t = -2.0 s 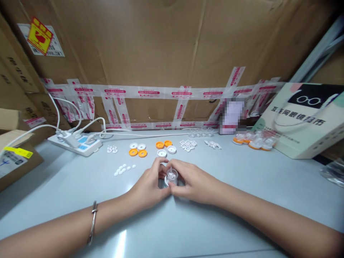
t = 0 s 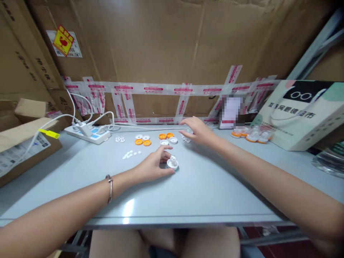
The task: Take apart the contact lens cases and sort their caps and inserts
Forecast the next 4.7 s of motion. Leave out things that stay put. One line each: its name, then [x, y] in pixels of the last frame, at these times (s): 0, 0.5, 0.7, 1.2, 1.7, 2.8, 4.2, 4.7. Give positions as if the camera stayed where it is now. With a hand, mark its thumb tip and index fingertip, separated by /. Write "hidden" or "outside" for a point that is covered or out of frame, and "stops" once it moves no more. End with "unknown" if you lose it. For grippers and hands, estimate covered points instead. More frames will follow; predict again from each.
white lens holder stem: [173, 160] [173, 163] [174, 161] [174, 159] [176, 154] [184, 174] [179, 182] [180, 181]
white lens basket insert: hidden hidden hidden hidden hidden [184, 173] [180, 182] [181, 181]
left hand: [175, 173]/[174, 152] [177, 179]/[175, 152] [179, 178]/[176, 151] [178, 176]/[173, 157] [180, 176]/[175, 153] [184, 183]/[187, 175] [175, 186]/[183, 181] [176, 186]/[185, 182]
right hand: [181, 132]/[180, 127] [169, 171]/[172, 163] [170, 168]/[173, 165] [172, 160]/[172, 162] [177, 153]/[173, 148] [185, 183]/[186, 173] [179, 179]/[177, 179] [180, 182]/[176, 182]

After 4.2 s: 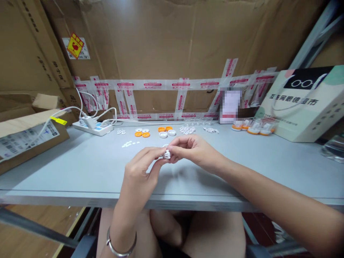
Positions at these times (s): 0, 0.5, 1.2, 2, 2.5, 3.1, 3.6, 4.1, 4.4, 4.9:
white lens holder stem: [167, 154] [169, 154] [167, 136] [168, 141] [167, 141] [166, 136] [166, 135] [160, 132] [162, 132] [162, 134]
white lens basket insert: [168, 154] [169, 154] [168, 136] [168, 141] [168, 141] [166, 136] [168, 134] [180, 127] [199, 115] [199, 131]
left hand: [164, 159]/[171, 154] [165, 159]/[173, 154] [163, 138]/[164, 139] [167, 146]/[164, 144] [169, 147]/[166, 143] [169, 143]/[165, 137] [168, 142]/[165, 135] [164, 137]/[160, 132] [165, 138]/[162, 132] [165, 137]/[166, 133]
right hand: [166, 149]/[166, 153] [167, 153]/[165, 156] [166, 135]/[165, 140] [166, 139]/[166, 144] [166, 141]/[167, 144] [166, 136]/[168, 140] [168, 134]/[170, 137] [177, 126]/[181, 130] [197, 116]/[199, 116] [200, 131]/[200, 131]

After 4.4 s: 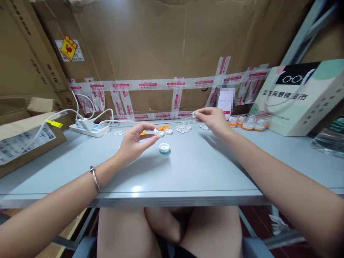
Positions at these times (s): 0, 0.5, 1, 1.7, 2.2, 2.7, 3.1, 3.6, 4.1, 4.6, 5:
white lens holder stem: [157, 132] [157, 133] [160, 133] [163, 131] [166, 126] [165, 131] [166, 133] [170, 134] [165, 131] [160, 127] [163, 127]
white lens basket insert: [194, 114] [195, 130] [191, 130] hidden hidden hidden hidden hidden hidden hidden hidden
white lens basket insert: [157, 132] [157, 133] [160, 133] [164, 130] [167, 125] [166, 131] [167, 133] [170, 134] [170, 132] [189, 126] hidden
left hand: [159, 138]/[157, 131] [160, 136]/[161, 132] [161, 137]/[161, 130] [162, 136]/[167, 130] [168, 128]/[171, 125] [163, 133]/[171, 132] [165, 136]/[167, 133] [166, 139]/[170, 136] [167, 134]/[165, 132] [163, 130]/[161, 127] [164, 130]/[166, 129]
right hand: [192, 115]/[193, 115] [196, 129]/[196, 129] [185, 120]/[187, 122] [164, 130]/[168, 130] [172, 121]/[171, 125] [167, 128]/[165, 131] [166, 130]/[165, 133] [168, 130]/[169, 132] [168, 130]/[172, 131] [190, 125]/[189, 126] [180, 118]/[180, 121]

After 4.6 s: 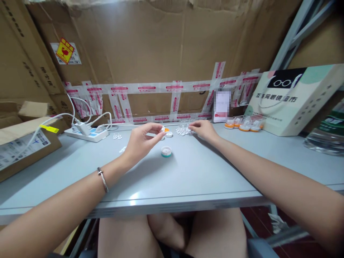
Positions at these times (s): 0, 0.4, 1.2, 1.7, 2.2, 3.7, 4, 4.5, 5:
white round inner cap: [166, 150] [166, 150] [166, 150] [170, 150] [171, 152] [170, 139] stops
white lens holder stem: [163, 130] [166, 131] [207, 115] [211, 129] hidden hidden hidden hidden hidden
small white gear: hidden hidden hidden hidden hidden hidden hidden [166, 155] [143, 133]
left hand: [166, 133]/[163, 130] [167, 134]/[169, 132] [172, 159]/[169, 146] [171, 156]/[170, 150] [175, 160]/[172, 146] [167, 162]/[167, 155] [167, 161]/[167, 157] [166, 156]/[164, 157] [142, 136]/[144, 136]
right hand: [189, 127]/[189, 128] [181, 121]/[181, 123] [205, 114]/[206, 113] [210, 127]/[214, 128] [170, 161]/[171, 152] [170, 156]/[172, 147] [168, 162]/[169, 154] stops

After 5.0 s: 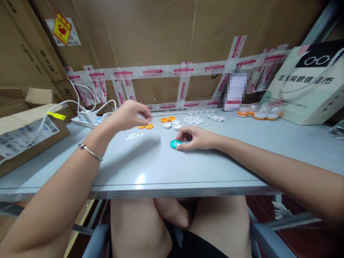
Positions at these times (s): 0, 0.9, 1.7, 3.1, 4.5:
teal round cap: [175, 144] [175, 144] [173, 137] [173, 140] [175, 140]
small white gear: [149, 120] [137, 131] hidden hidden hidden
left hand: [149, 122]/[151, 123] [138, 129]/[138, 132] [161, 131]/[161, 132] [147, 126]/[148, 127] [173, 136]/[168, 139]
right hand: [177, 149]/[178, 143] [177, 149]/[178, 143] [173, 141]/[173, 137] [175, 144]/[174, 139] [175, 145]/[178, 140]

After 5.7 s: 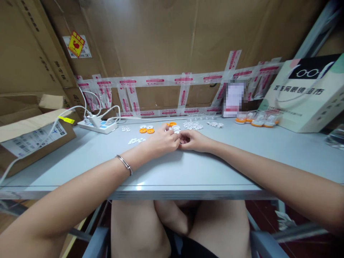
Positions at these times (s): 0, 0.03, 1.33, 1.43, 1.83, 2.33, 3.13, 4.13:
teal round cap: hidden hidden [175, 144] [174, 143] [174, 144] [174, 143] [174, 144] [174, 131]
left hand: [175, 140]/[172, 143] [175, 140]/[172, 143] [115, 138]/[114, 140] [115, 139]/[113, 140] [115, 144]/[121, 139] [115, 142]/[120, 142] [115, 143]/[116, 142] [160, 130]/[164, 123]
right hand: [176, 148]/[183, 144] [176, 148]/[183, 144] [175, 148]/[176, 143] [175, 148]/[176, 143] [175, 148]/[177, 143] [175, 148]/[176, 143] [174, 148]/[176, 144] [174, 134]/[175, 132]

